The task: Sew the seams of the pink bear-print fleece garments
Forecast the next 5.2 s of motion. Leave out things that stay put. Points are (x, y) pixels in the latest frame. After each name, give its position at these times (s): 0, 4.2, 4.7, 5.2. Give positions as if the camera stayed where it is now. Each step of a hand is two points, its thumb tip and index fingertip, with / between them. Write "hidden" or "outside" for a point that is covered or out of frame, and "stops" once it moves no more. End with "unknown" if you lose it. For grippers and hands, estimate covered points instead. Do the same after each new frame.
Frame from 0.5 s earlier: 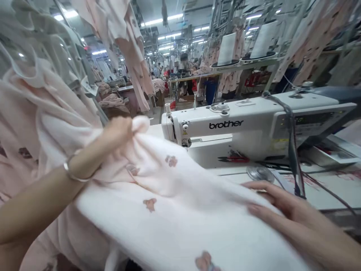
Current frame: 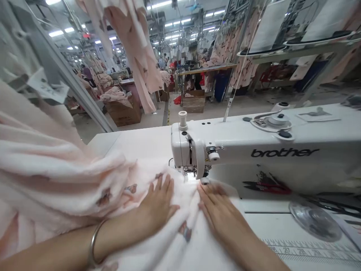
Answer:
pink bear-print fleece garment: (121, 207) (78, 220) stops
small white size label: (48, 87) (60, 92) (36, 106) (162, 218)
left hand: (177, 205)/(173, 184) (56, 93)/(53, 98) (44, 107)/(10, 92) (160, 232)/(151, 228)

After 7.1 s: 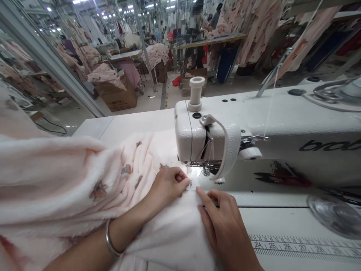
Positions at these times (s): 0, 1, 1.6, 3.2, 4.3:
pink bear-print fleece garment: (113, 192) (113, 193) (112, 190) (114, 183) (112, 181)
small white size label: (192, 184) (191, 183) (189, 181) (193, 173) (187, 171)
left hand: (190, 180)/(186, 185) (190, 180)/(185, 184) (182, 192)/(186, 184) (181, 205)/(189, 184) (179, 198)/(187, 180)
right hand: (203, 207)/(198, 188) (208, 208)/(197, 188) (205, 204)/(198, 187) (214, 179)/(198, 172) (210, 193)/(192, 178)

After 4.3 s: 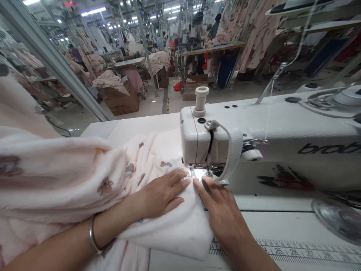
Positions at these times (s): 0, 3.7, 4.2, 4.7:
pink bear-print fleece garment: (116, 184) (137, 180) (110, 185) (98, 189)
small white size label: (190, 175) (182, 197) stops

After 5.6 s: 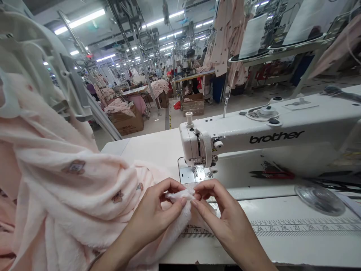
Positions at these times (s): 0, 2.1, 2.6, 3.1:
pink bear-print fleece garment: (104, 192) (106, 199) stops

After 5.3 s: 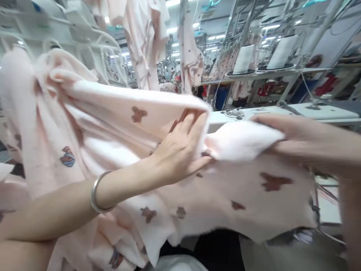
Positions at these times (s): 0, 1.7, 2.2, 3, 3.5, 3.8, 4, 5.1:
pink bear-print fleece garment: (158, 151) (126, 152) (126, 141) (126, 141) (126, 141) (141, 151) (140, 155) (148, 154)
small white size label: hidden hidden (130, 89) (175, 172) (179, 171) (179, 158) (179, 161) (187, 167)
left hand: (210, 159)/(203, 119) (169, 144)/(173, 139) (133, 92)/(133, 93) (172, 171)/(172, 174) (179, 169)/(175, 172) (176, 156)/(175, 158) (178, 161)/(177, 161) (186, 166)/(183, 170)

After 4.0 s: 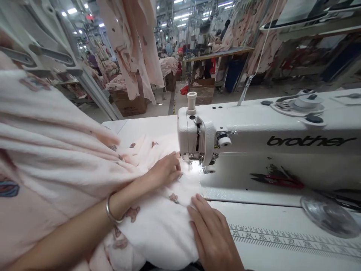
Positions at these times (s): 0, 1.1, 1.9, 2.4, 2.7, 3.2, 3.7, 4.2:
pink bear-print fleece garment: (116, 181) (131, 175) (127, 176) (125, 177) (129, 172) (124, 165) (123, 169) (130, 168)
small white size label: (182, 172) (192, 181) (190, 180) (191, 181) (191, 181) (191, 172) (187, 169) (188, 169)
left hand: (180, 171)/(179, 172) (190, 178)/(186, 182) (181, 187)/(186, 178) (184, 203)/(192, 187) (185, 202)/(192, 188) (181, 194)/(189, 180) (179, 188)/(189, 175) (180, 187)/(189, 175)
right hand: (199, 222)/(190, 209) (198, 200)/(197, 187) (199, 201)/(197, 187) (198, 200)/(196, 187) (201, 200)/(198, 187) (211, 175)/(197, 166) (208, 190)/(192, 174) (212, 192)/(193, 174)

